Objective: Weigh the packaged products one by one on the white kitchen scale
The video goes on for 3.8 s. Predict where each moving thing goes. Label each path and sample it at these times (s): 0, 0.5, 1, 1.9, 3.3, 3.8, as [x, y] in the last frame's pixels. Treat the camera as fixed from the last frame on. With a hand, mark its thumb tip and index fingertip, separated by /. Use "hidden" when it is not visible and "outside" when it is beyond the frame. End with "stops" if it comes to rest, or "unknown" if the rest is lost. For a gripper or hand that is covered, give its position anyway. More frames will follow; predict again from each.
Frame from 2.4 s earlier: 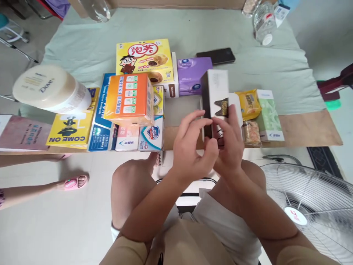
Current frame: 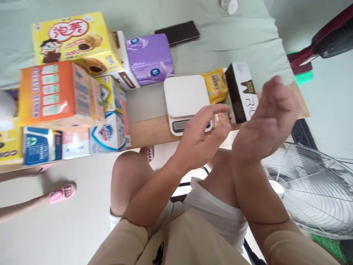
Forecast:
orange carton: [61, 94] [61, 94] [64, 100] [188, 83] [187, 84] [191, 72]
right hand: [262, 121]/[267, 89] [98, 130]/[77, 102] [58, 138]/[61, 85] [207, 89]/[205, 72] [203, 90]/[207, 72] [188, 96]/[212, 65]

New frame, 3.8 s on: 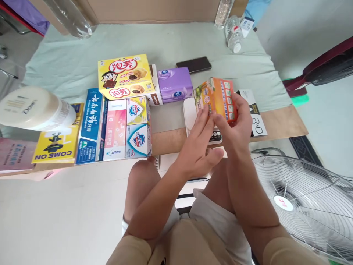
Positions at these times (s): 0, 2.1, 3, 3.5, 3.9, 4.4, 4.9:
orange carton: [216, 99] [269, 71] stops
white and blue soap box: [138, 140] [138, 140] [182, 130] [199, 113] [198, 112] [198, 110] [217, 88]
left hand: [221, 151]/[217, 107] [209, 132]/[217, 123] [152, 149]/[159, 130] [188, 125]/[189, 115] [187, 125]/[191, 114] [187, 124]/[194, 113] [194, 109]/[214, 97]
right hand: [212, 115]/[229, 93] [204, 118]/[202, 100] [177, 128]/[190, 115] [203, 111]/[208, 102] [205, 113]/[209, 106] [197, 119]/[201, 109] [211, 102]/[222, 77]

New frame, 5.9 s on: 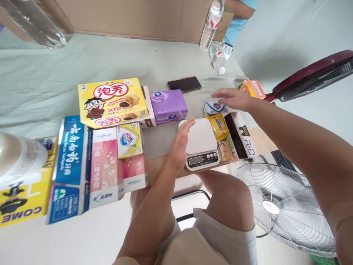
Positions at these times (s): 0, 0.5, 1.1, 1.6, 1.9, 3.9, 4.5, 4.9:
white and yellow soap box: [130, 140] [131, 139] [193, 141] [200, 133] [200, 132] [222, 105] stops
pink toothpaste box: [105, 166] [105, 166] [105, 166] [105, 166] [105, 166] [105, 166] [115, 159] [117, 161]
left hand: [186, 132]/[198, 122] [122, 182]/[144, 149] [182, 160]/[180, 141] [194, 144]/[192, 135] [195, 144]/[193, 134] [102, 175]/[127, 160] [116, 170]/[121, 150] [98, 204]/[117, 161]
right hand: [217, 104]/[211, 99] [136, 147]/[147, 133] [195, 143]/[202, 132] [202, 138]/[203, 128] [191, 145]/[196, 133] [131, 187]/[127, 165] [122, 204]/[112, 171] [135, 205]/[129, 176]

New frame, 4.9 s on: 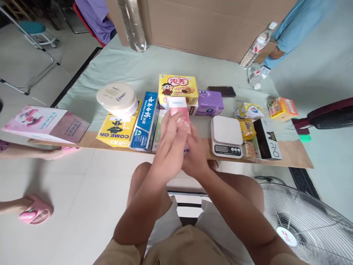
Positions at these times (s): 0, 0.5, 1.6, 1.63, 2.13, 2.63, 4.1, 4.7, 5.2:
pink toothpaste box: [179, 118] [238, 123] [240, 123] [242, 122] [330, 136] [273, 137] hidden [275, 134] [275, 134]
pink toothpaste box: [180, 129] [180, 129] [180, 129] [180, 129] [180, 129] [180, 129] [209, 122] [236, 123] [234, 125]
left hand: [183, 123]/[186, 112] [235, 135]/[232, 128] [242, 145]/[234, 131] [244, 147]/[235, 131] [280, 154]/[266, 145] [287, 147]/[282, 144] [217, 154]/[212, 133] [238, 133]/[234, 121] [232, 140]/[226, 128]
right hand: [178, 153]/[182, 130] [220, 138]/[231, 125] [233, 136]/[235, 127] [235, 136]/[237, 126] [326, 153]/[338, 143] [274, 144]/[279, 136] [198, 150]/[205, 133] [231, 137]/[239, 124] [235, 137]/[239, 126]

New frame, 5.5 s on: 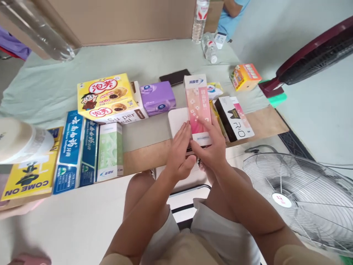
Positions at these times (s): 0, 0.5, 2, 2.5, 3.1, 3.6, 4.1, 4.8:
pink toothpaste box: [199, 109] [264, 107] [247, 113] stops
light green toothpaste box: [110, 151] [110, 151] [110, 151] [109, 146] [123, 148] [184, 124] [189, 117] [284, 98]
left hand: [196, 157]/[194, 124] [253, 140]/[232, 117] [219, 144]/[211, 123] [123, 159]/[122, 148] [126, 158]/[126, 145] [185, 160]/[182, 135] [186, 140]/[181, 124] [248, 164]/[235, 123]
right hand: [193, 139]/[197, 120] [261, 124]/[269, 109] [286, 138]/[288, 121] [129, 177]/[119, 163] unknown

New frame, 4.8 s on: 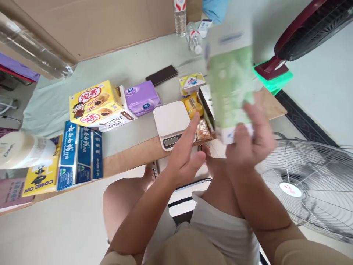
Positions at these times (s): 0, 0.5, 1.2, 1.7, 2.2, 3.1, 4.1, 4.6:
light green toothpaste box: [231, 81] [249, 98] [245, 97] hidden hidden hidden hidden hidden
blue toothpaste box: [68, 155] [68, 155] [68, 155] [68, 155] [68, 156] [61, 173] [165, 115] [164, 116]
left hand: [204, 153]/[200, 114] [233, 129]/[233, 105] [242, 126]/[235, 104] [96, 163]/[99, 156] [9, 204]/[35, 183] outside/[18, 195] [158, 141]/[161, 117] [158, 141]/[157, 122]
right hand: [240, 126]/[242, 102] [253, 109]/[255, 98] unknown

